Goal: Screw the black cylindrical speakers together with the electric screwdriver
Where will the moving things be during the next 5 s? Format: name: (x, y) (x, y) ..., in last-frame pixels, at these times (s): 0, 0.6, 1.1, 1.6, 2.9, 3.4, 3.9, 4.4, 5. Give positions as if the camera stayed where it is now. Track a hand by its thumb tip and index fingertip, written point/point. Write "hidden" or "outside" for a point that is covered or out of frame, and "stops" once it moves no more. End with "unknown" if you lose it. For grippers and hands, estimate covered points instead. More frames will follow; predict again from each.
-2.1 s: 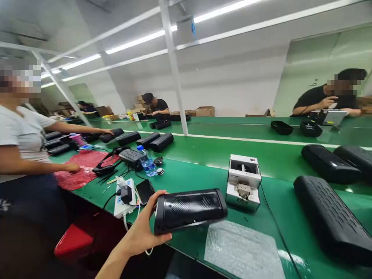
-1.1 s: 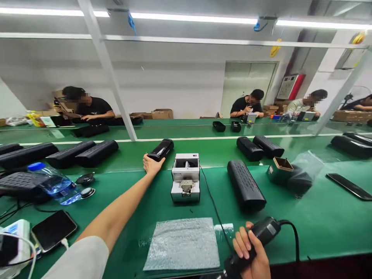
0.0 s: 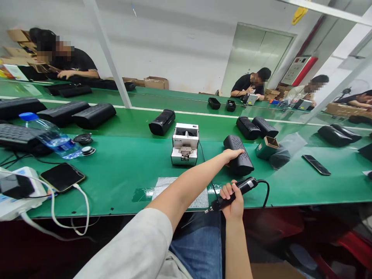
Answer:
black cylindrical speaker: (238, 154) (193, 172) (186, 182) (181, 191) (177, 188) (176, 190) (187, 194) (182, 192) (182, 191)
black electric screwdriver: (235, 193) (235, 195) (223, 166) (204, 118) hidden (149, 127) (155, 137) (183, 103) (192, 105)
left hand: (243, 153)/(238, 154) (191, 178)/(196, 163) (178, 188)/(191, 171) (161, 216)/(165, 172) (166, 219)/(163, 171) (167, 218)/(167, 176) (170, 204)/(170, 178) (163, 214)/(165, 177) (164, 215)/(165, 176)

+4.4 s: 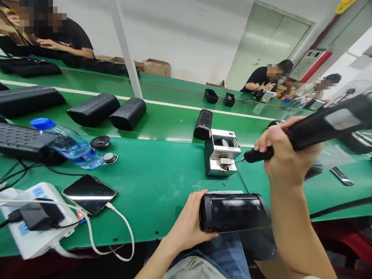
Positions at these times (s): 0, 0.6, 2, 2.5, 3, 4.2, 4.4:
black electric screwdriver: (305, 133) (282, 124) hidden (260, 177) (262, 175) (307, 152) (316, 162)
left hand: (212, 233)/(208, 192) (214, 235)/(209, 191) (216, 237)/(210, 190) (220, 245)/(210, 193) (221, 242)/(210, 193) (212, 233)/(208, 192) (211, 231)/(208, 192)
right hand: (272, 126)/(286, 129) (248, 129)/(256, 127) unknown

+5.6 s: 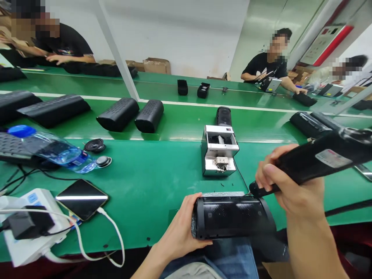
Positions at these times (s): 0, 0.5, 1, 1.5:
black electric screwdriver: (302, 163) (282, 114) (277, 118) (369, 150)
right hand: (264, 164)/(278, 159) (245, 117)/(257, 118) (246, 121)/(256, 120) (371, 120)/outside

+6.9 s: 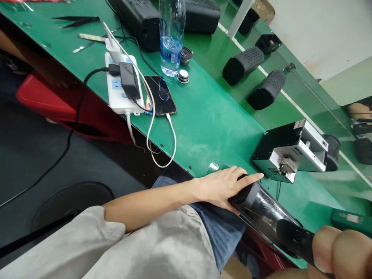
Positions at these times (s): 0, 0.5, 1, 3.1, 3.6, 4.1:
black cylindrical speaker: (264, 213) (264, 212) (273, 217) (268, 213) stops
left hand: (242, 215)/(265, 175) (236, 216)/(260, 175) (231, 212)/(262, 172) (233, 216)/(263, 172) (234, 218)/(261, 174) (228, 211)/(260, 174)

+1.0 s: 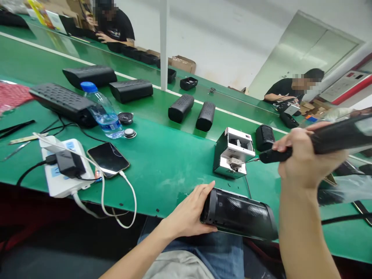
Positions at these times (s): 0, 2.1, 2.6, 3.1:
black electric screwdriver: (320, 141) hidden hidden (330, 152)

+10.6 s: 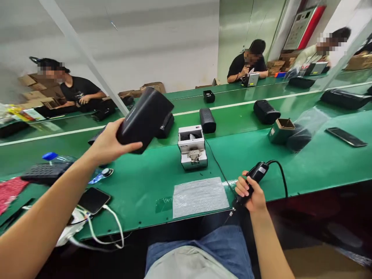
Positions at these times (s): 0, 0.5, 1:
black cylindrical speaker: (145, 120) (203, 182) (204, 196)
black electric screwdriver: (250, 184) (331, 224) (217, 127)
left hand: (143, 138)/(130, 119) (185, 196)/(194, 171) (190, 220)/(176, 176)
right hand: (246, 175)/(243, 175) (341, 220)/(320, 209) (202, 122)/(216, 108)

